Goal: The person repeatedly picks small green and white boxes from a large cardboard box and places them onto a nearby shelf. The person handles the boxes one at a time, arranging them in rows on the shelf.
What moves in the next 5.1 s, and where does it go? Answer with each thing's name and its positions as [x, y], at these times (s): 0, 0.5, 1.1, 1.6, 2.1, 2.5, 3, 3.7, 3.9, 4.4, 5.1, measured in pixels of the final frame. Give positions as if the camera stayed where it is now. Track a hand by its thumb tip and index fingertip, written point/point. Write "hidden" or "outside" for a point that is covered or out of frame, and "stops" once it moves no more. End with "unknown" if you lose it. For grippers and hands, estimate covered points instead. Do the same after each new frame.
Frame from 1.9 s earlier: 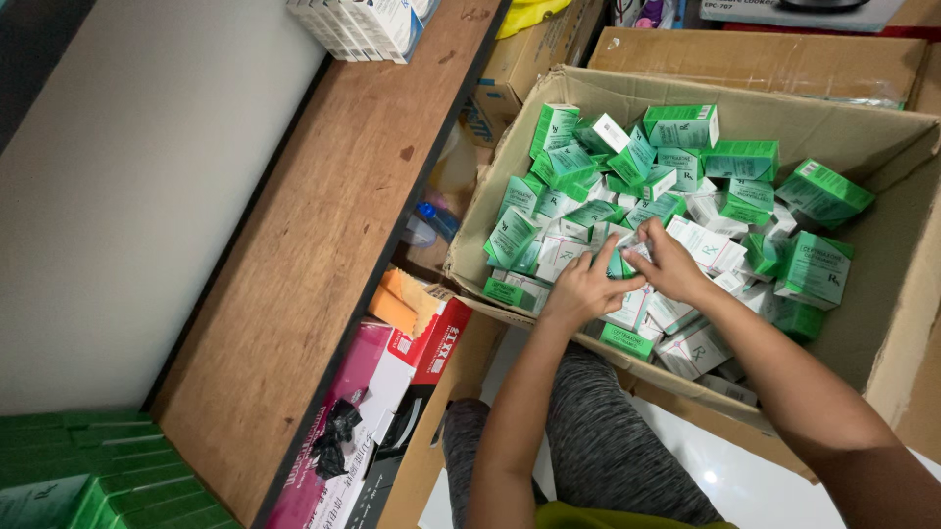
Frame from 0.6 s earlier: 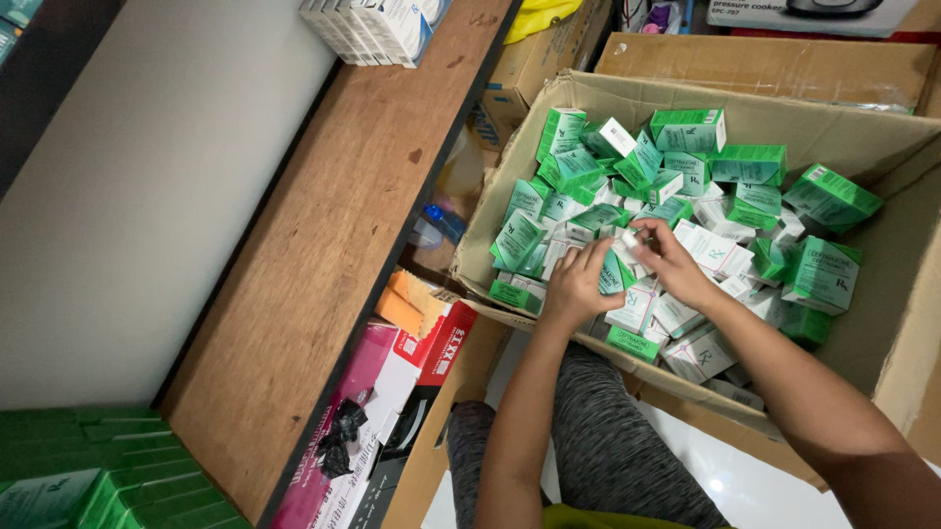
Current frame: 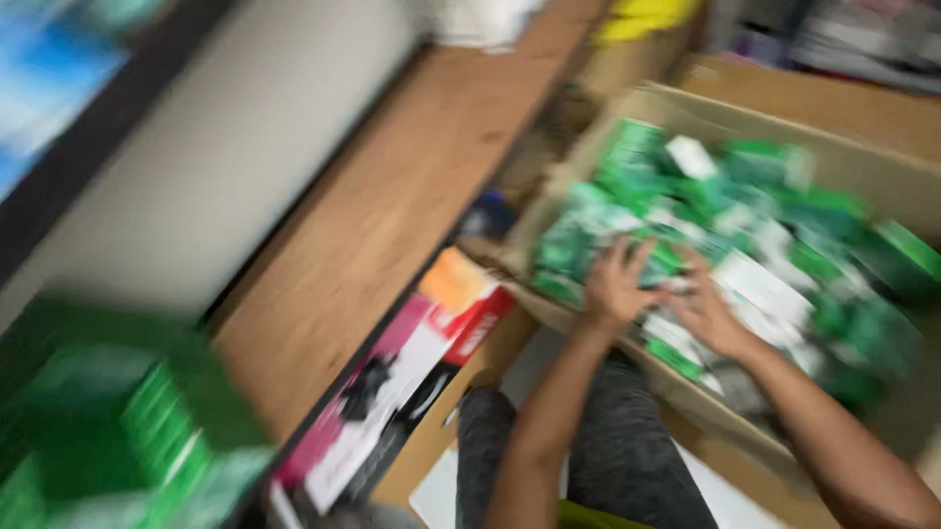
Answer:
green medicine box: [657, 264] [116, 433] [67, 375] [64, 390] stops
green medicine box: [563, 247] [563, 247] [563, 247] [563, 247] [563, 247] [578, 220] [612, 217] [639, 236] [635, 238] stops
left hand: [670, 287]/[647, 235] [262, 346]/[157, 373] [175, 428]/[53, 445] [338, 332]/[275, 304] [598, 248]/[587, 230] [564, 233]/[538, 209] [610, 247]/[571, 208] [597, 241]/[597, 221] [600, 241]/[595, 217] [622, 273]/[606, 215] [618, 278]/[613, 222]
right hand: [659, 300]/[669, 249] [482, 303]/[465, 258] [153, 333]/[117, 307] [341, 278]/[319, 259] [675, 251]/[678, 244] [576, 222]/[588, 198] [615, 281]/[620, 243] [661, 241]/[660, 233] [640, 253]/[646, 246] [682, 222]/[670, 242] [651, 258]/[653, 244]

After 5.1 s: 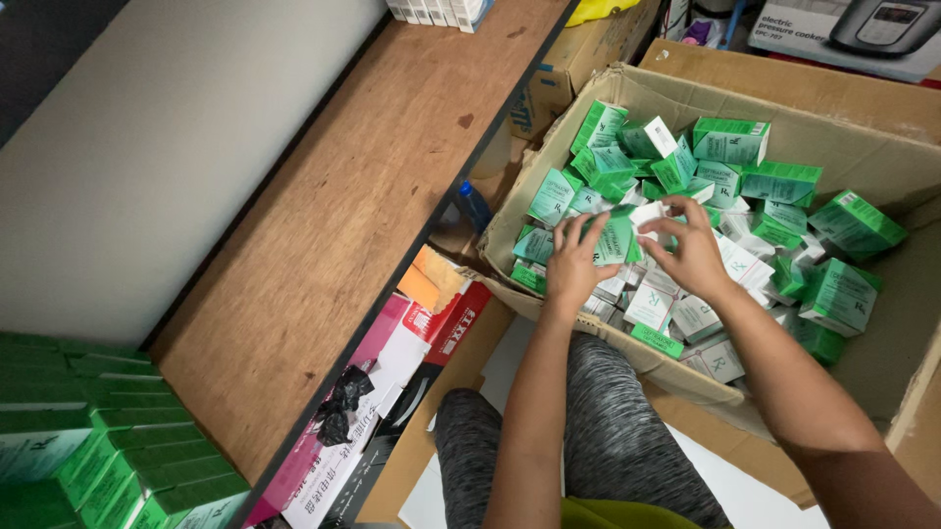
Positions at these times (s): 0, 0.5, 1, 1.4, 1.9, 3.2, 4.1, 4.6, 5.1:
green medicine box: [615, 240] [622, 246] [633, 257] [630, 249] [618, 251] [624, 256] [615, 255] stops
left hand: [615, 268]/[608, 214] [626, 277]/[616, 215] [631, 265]/[626, 232] [621, 257]/[622, 227] [627, 267]/[616, 219] [630, 270]/[621, 228] [627, 267]/[613, 226] [626, 268]/[616, 225] [624, 259]/[605, 220]
right hand: [646, 245]/[647, 232] [651, 252]/[651, 239] [660, 267]/[649, 246] [660, 256]/[649, 248] [643, 244]/[640, 243] [657, 245]/[661, 237] [681, 222]/[681, 212] [658, 237]/[670, 219] [650, 236]/[645, 227]

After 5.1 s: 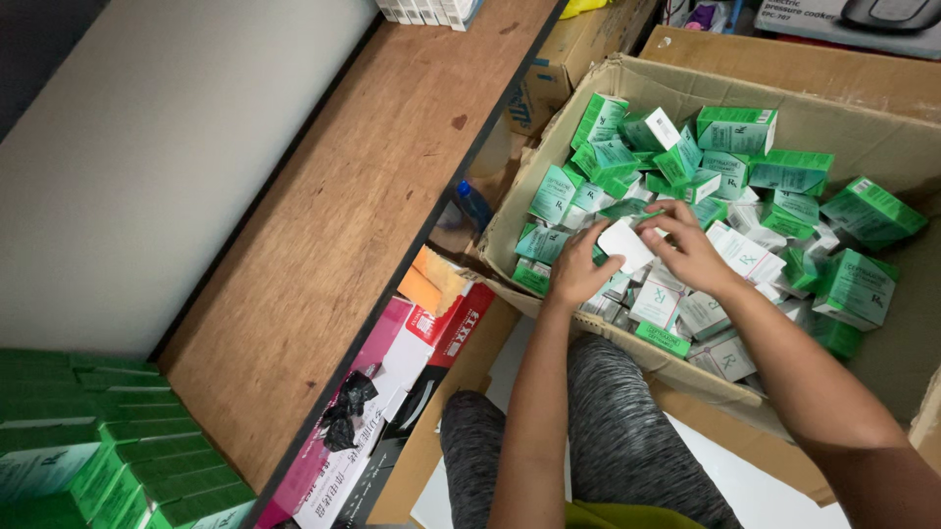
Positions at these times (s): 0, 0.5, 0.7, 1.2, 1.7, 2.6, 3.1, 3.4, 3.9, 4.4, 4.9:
green medicine box: [613, 250] [628, 248] [621, 228] [615, 237] [619, 239] [436, 259] [57, 438] [79, 430] hidden hidden hidden
green medicine box: [554, 194] [554, 194] [554, 194] [554, 194] [554, 194] [554, 194] [554, 194] [554, 194] [554, 194] [554, 194] [598, 196]
left hand: [624, 258]/[603, 219] [616, 255]/[608, 221] [615, 250]/[609, 221] [578, 227]/[591, 220] [586, 227]/[597, 220] [448, 319]/[422, 307] [205, 499]/outside [255, 457]/outside [549, 258]/[510, 236] [591, 223]/[578, 202] [611, 240]/[588, 206]
right hand: [648, 234]/[644, 225] [646, 233]/[645, 209] [660, 215]/[653, 206] [683, 201]/[662, 206] [662, 220]/[661, 212] [452, 287]/[443, 264] [82, 439]/[46, 385] [176, 396]/[131, 343] [657, 215]/[662, 194] [594, 205]/[605, 178] [604, 199]/[625, 177]

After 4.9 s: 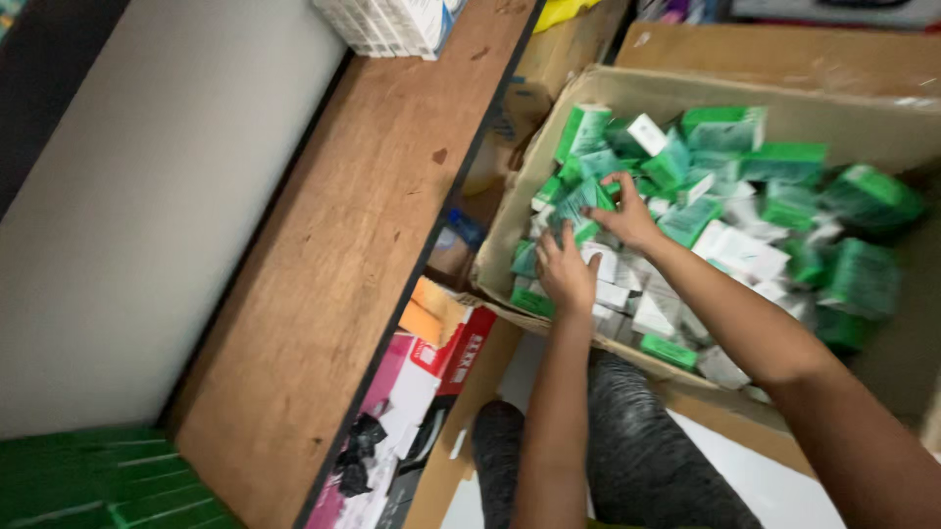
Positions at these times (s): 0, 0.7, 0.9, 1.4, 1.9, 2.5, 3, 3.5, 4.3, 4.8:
green medicine box: [579, 210] [629, 251] [630, 257] [626, 260] [630, 255] [618, 248] [620, 268] [618, 295] stops
left hand: [597, 256]/[570, 225] [634, 293]/[615, 232] [635, 296]/[618, 234] [637, 293]/[612, 223] [630, 271]/[621, 237] [629, 268]/[601, 239] [625, 261]/[608, 250] [637, 277]/[628, 270] [618, 265]/[619, 266] [627, 266]/[605, 263]
right hand: [586, 212]/[605, 188] [657, 269]/[657, 247] [670, 265]/[662, 226] [678, 261]/[666, 234] [682, 258]/[676, 248] [644, 263]/[669, 250] [665, 276]/[658, 248] [662, 262]/[661, 248] [660, 320]/[641, 258] [658, 280]/[649, 272]

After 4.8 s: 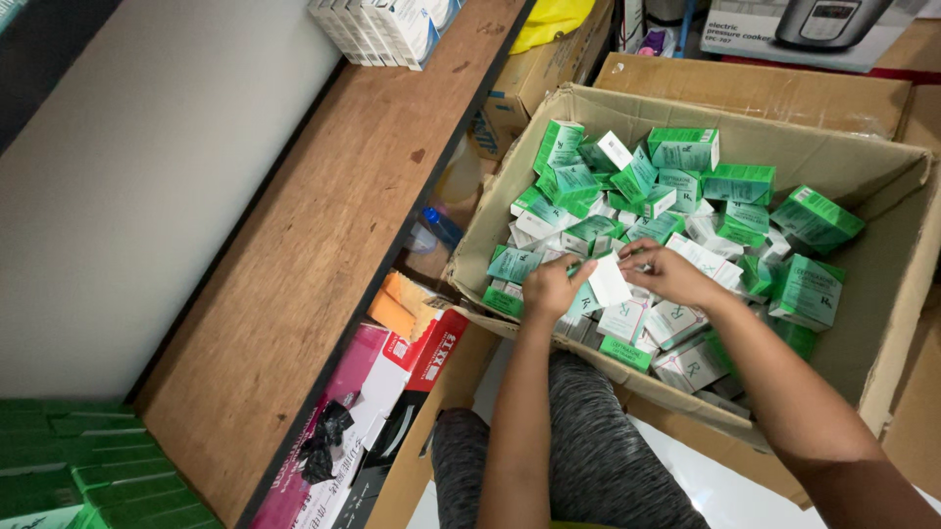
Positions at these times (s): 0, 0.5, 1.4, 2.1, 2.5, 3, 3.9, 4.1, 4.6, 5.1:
green medicine box: [585, 289] [585, 290] [591, 247] [585, 212] [573, 254] [570, 254] [569, 252] [572, 257] [591, 266] [593, 279]
white plastic tray with vial: hidden [629, 268] [645, 248] [622, 253] [626, 243] [607, 237] [607, 237] [612, 238] [679, 212] [656, 234]
left hand: [595, 264]/[576, 264] [593, 262]/[571, 264] [600, 248]/[565, 243] [609, 225]/[571, 224] [552, 218]/[557, 222] [537, 237]/[556, 228] [534, 235]/[553, 224] [539, 236]/[563, 226] [584, 247]/[578, 257] [591, 251]/[581, 264]
right hand: [623, 279]/[616, 272] [635, 261]/[628, 263] [667, 235]/[660, 238] [638, 236]/[629, 243] [651, 229]/[646, 220] [658, 279]/[662, 276] [618, 259]/[632, 270] [625, 250]/[643, 245] [681, 219]/[690, 201] [654, 245]/[660, 226]

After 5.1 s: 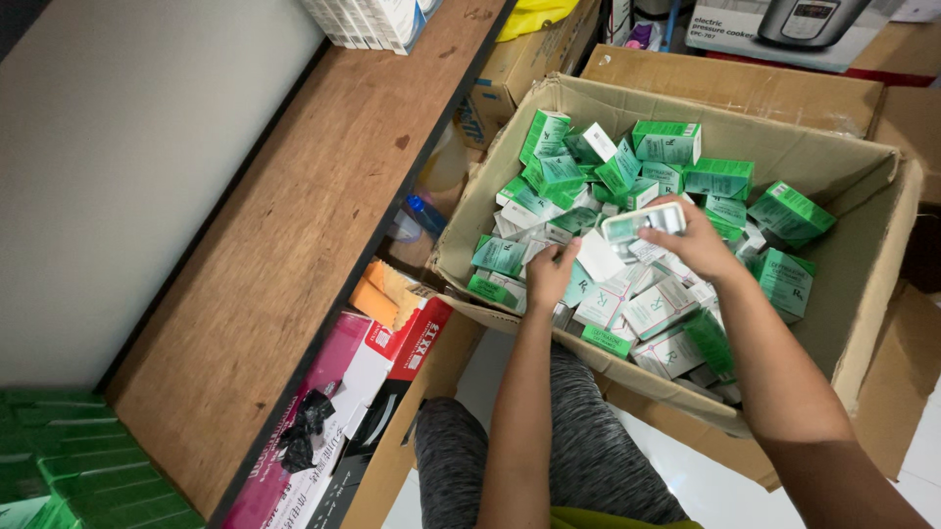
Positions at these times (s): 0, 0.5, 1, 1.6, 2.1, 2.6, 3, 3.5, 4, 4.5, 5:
green medicine box: [579, 270] [590, 285] [593, 284] [594, 282] [595, 262] [599, 237] [590, 230] [604, 256] [611, 255] [608, 259] [589, 248]
left hand: [577, 242]/[568, 255] [585, 246]/[574, 261] [584, 243]/[571, 261] [588, 246]/[573, 261] [567, 234]/[573, 258] [587, 251]/[573, 225] [561, 234]/[561, 219] [589, 243]/[588, 229] [597, 246]/[592, 232] [602, 248]/[596, 235] [573, 235]/[568, 226]
right hand: [640, 235]/[646, 216] [638, 255]/[629, 213] [637, 255]/[627, 221] [629, 243]/[643, 227] [636, 243]/[621, 208] [625, 232]/[641, 208] [628, 234]/[621, 213] [642, 221]/[639, 210] [642, 234]/[642, 210] [625, 240]/[624, 221] [613, 239]/[595, 216]

